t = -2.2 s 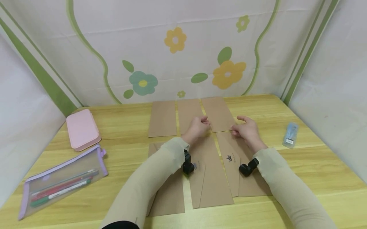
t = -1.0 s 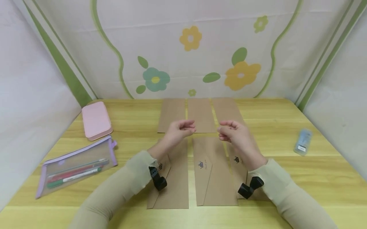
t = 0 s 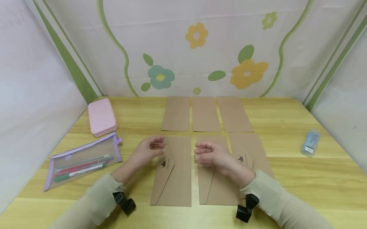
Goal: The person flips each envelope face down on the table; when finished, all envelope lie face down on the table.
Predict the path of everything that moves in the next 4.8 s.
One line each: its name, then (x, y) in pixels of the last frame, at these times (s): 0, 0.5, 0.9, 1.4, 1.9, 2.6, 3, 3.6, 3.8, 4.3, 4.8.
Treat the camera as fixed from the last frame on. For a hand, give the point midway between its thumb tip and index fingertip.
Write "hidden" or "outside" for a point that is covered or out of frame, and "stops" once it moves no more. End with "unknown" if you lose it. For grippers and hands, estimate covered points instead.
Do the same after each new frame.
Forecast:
brown envelope with crown logo: (173, 169) (173, 169) (173, 169) (166, 164) (159, 160) (160, 155) (165, 154) (169, 156) (169, 156) (171, 156) (176, 155)
left hand: (164, 145) (160, 151) (157, 150) (151, 148) (147, 140) (154, 130) (161, 128) (165, 129) (166, 129) (172, 130) (175, 132)
right hand: (196, 153) (192, 155) (189, 155) (181, 157) (173, 155) (169, 144) (168, 142) (163, 146) (164, 146) (170, 146) (183, 144)

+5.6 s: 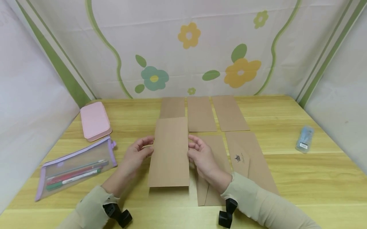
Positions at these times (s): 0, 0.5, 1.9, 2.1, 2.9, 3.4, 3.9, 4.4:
brown envelope with crown logo: (170, 151) (168, 159) (168, 163) stops
left hand: (152, 144) (152, 151) (158, 151) (166, 151) (193, 155) (196, 154) (195, 152) (193, 149)
right hand: (187, 146) (185, 154) (188, 153) (194, 150) (224, 154) (225, 156) (223, 156) (220, 155)

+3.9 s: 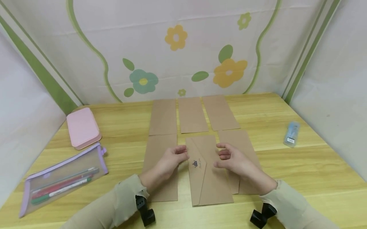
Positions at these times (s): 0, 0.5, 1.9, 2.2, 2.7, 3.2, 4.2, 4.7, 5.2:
brown envelope with crown logo: (206, 169) (202, 165) (180, 162) (183, 161) (187, 160) (189, 161) (194, 157) (194, 153) (191, 154)
left hand: (188, 153) (186, 150) (168, 141) (174, 138) (178, 136) (186, 136) (191, 141) (173, 137) (172, 144)
right hand: (216, 156) (212, 155) (185, 152) (186, 150) (187, 149) (187, 151) (196, 149) (209, 148) (209, 152)

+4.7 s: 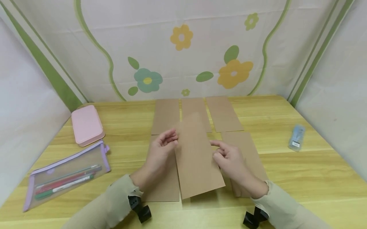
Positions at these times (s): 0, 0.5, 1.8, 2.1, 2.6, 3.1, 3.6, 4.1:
brown envelope with crown logo: (197, 154) (194, 155) (201, 166) stops
left hand: (177, 137) (175, 144) (185, 158) (186, 160) (194, 156) (213, 150) (223, 152) (227, 153)
right hand: (213, 150) (212, 154) (213, 164) (213, 162) (222, 151) (243, 145) (255, 148) (251, 150)

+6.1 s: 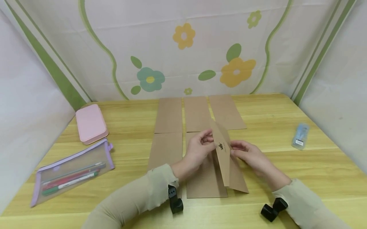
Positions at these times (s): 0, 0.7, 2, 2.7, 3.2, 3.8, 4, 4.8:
brown envelope with crown logo: (227, 156) (229, 155) (236, 155) (239, 153) (243, 146) (242, 140) (243, 145) (245, 160)
left hand: (216, 138) (223, 132) (235, 131) (236, 135) (227, 138) (220, 137) (220, 138) (226, 151)
right hand: (232, 147) (230, 146) (237, 146) (242, 147) (255, 140) (260, 134) (260, 138) (261, 154)

